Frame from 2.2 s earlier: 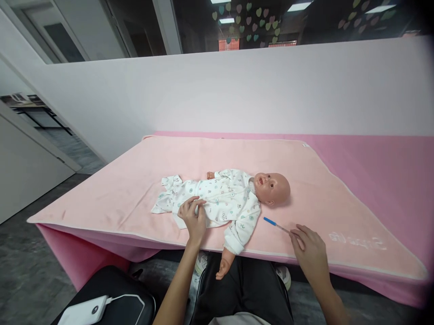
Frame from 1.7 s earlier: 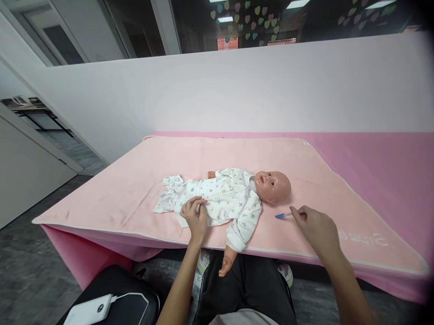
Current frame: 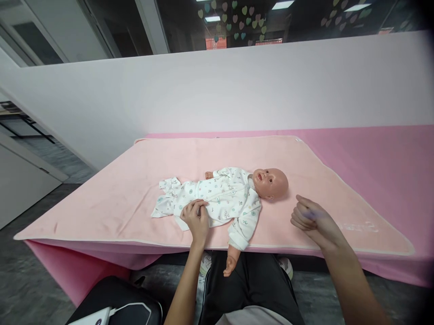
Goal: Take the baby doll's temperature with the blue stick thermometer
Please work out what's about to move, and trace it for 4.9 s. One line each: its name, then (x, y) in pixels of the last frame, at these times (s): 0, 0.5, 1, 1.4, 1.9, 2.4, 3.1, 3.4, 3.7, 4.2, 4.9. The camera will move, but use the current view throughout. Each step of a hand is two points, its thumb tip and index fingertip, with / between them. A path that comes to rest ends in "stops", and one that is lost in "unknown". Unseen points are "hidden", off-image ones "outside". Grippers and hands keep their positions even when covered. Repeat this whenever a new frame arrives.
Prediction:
blue-capped stick thermometer: (309, 215) (327, 200) (276, 208) (342, 222) (287, 211) (302, 229) (293, 221) (289, 215) (268, 211) (272, 205) (280, 215)
left hand: (202, 206)/(208, 205) (202, 206)/(208, 205) (201, 207)/(208, 206) (202, 207)/(208, 206) (202, 206)/(208, 205) (202, 207)/(208, 206) (201, 207)/(208, 207) (201, 207)/(208, 206) (202, 207)/(208, 206) (202, 207)/(208, 206) (236, 194)/(243, 191)
right hand: (296, 196)/(310, 217) (304, 194)/(318, 217) (294, 193)/(306, 216) (296, 197)/(309, 222) (298, 194)/(309, 217) (297, 199)/(308, 224) (290, 197)/(297, 219) (291, 195)/(299, 216) (288, 193)/(297, 213) (291, 186)/(298, 205) (292, 202)/(297, 219)

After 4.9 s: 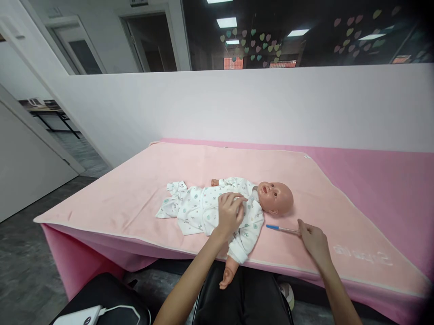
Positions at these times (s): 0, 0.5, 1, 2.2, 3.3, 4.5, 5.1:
left hand: (240, 204)/(247, 201) (249, 204)/(252, 203) (247, 203)/(248, 204) (245, 204)/(247, 206) (238, 206)/(239, 206) stops
right hand: (297, 219)/(301, 238) (282, 211)/(278, 214) (252, 205)/(246, 198) (251, 202)/(252, 199) (242, 210)/(237, 201) (241, 207)/(237, 202) (241, 206)/(239, 204)

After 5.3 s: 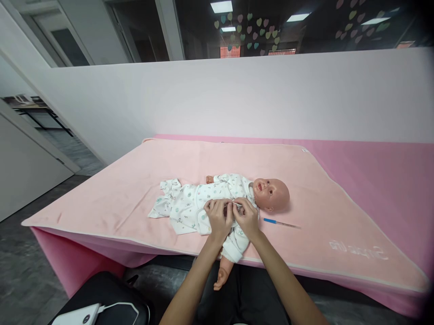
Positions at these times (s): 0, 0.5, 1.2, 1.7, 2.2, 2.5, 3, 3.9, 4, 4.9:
blue-capped stick thermometer: (281, 223) (281, 223) (281, 223) (281, 223) (281, 223) (281, 223) (281, 223) (283, 223) (283, 222) (275, 207)
white patterned baby onesie: (214, 202) (214, 203) (213, 202) (215, 201) (215, 202) (214, 202) (215, 203) (218, 213) (217, 213) (211, 206)
left hand: (230, 204)/(232, 204) (219, 209)/(221, 208) (217, 208)/(218, 206) (212, 207)/(209, 202) (212, 206)/(209, 203) (213, 207)/(209, 204) (209, 207)/(209, 202) (239, 207)/(238, 201) (237, 201)/(236, 200) (236, 170)/(235, 175)
right hand: (236, 204)/(234, 203) (237, 204)/(236, 202) (227, 210)/(221, 202) (219, 208)/(212, 204) (219, 209)/(214, 205) (218, 206)/(218, 203) (242, 205)/(238, 201) (298, 235)/(296, 230) (298, 234)/(295, 231) (298, 220)/(297, 217)

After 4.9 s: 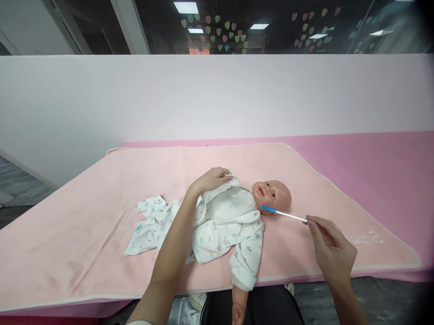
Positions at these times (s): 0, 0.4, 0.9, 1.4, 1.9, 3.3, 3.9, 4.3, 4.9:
blue-capped stick thermometer: (283, 214) (234, 189) hidden hidden hidden hidden hidden hidden hidden
left hand: (234, 178)/(231, 183) (233, 175)/(234, 180) (236, 179)/(238, 182) (198, 200)/(207, 196) (200, 207)/(207, 201) (228, 174)/(224, 176) (227, 182)/(217, 190) stops
right hand: (312, 225)/(309, 221) (243, 188)/(238, 190) (238, 183)/(237, 175) (255, 197)/(248, 197) (251, 201)/(248, 199) (278, 184)/(275, 179) (296, 186)/(291, 182) (295, 179)/(282, 178) (299, 179)/(282, 180)

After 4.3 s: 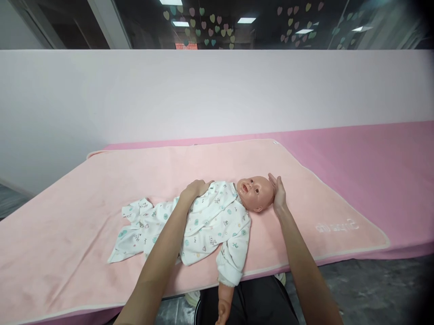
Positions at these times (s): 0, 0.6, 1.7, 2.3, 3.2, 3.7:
white patterned baby onesie: (200, 223) (200, 223) (200, 223) (200, 223) (205, 230) (206, 231)
left hand: (215, 181)/(206, 190) (215, 182)/(207, 191) (216, 182)/(207, 190) (217, 182)/(207, 191) (233, 210)/(227, 204) (220, 190)/(222, 195)
right hand: (279, 174)/(268, 174) (283, 174)/(268, 176) (281, 178)/(268, 171) (272, 177)/(262, 173) (281, 188)/(271, 183) (242, 201)/(241, 201)

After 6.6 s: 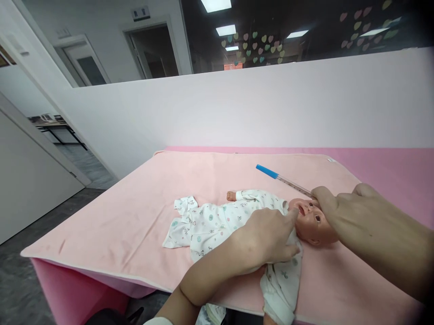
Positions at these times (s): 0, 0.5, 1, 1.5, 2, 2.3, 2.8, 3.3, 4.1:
blue-capped stick thermometer: (285, 181) (333, 249) (339, 271) (347, 276) stops
white patterned baby onesie: (231, 227) (231, 227) (245, 241) stops
left hand: (299, 249)/(298, 210) (287, 226)/(284, 218) (285, 213)/(280, 214) (278, 208)/(272, 212) (274, 217)/(279, 220) (278, 222)/(281, 225) (280, 219)/(278, 217) (277, 217)/(278, 216) (279, 222)/(278, 221)
right hand: (320, 214)/(324, 220) (379, 282)/(367, 275) (373, 290)/(365, 279) (280, 223)/(274, 214) (290, 224)/(284, 218) (287, 224)/(281, 218) (286, 222)/(281, 216) (285, 224)/(280, 215) (288, 223)/(283, 221)

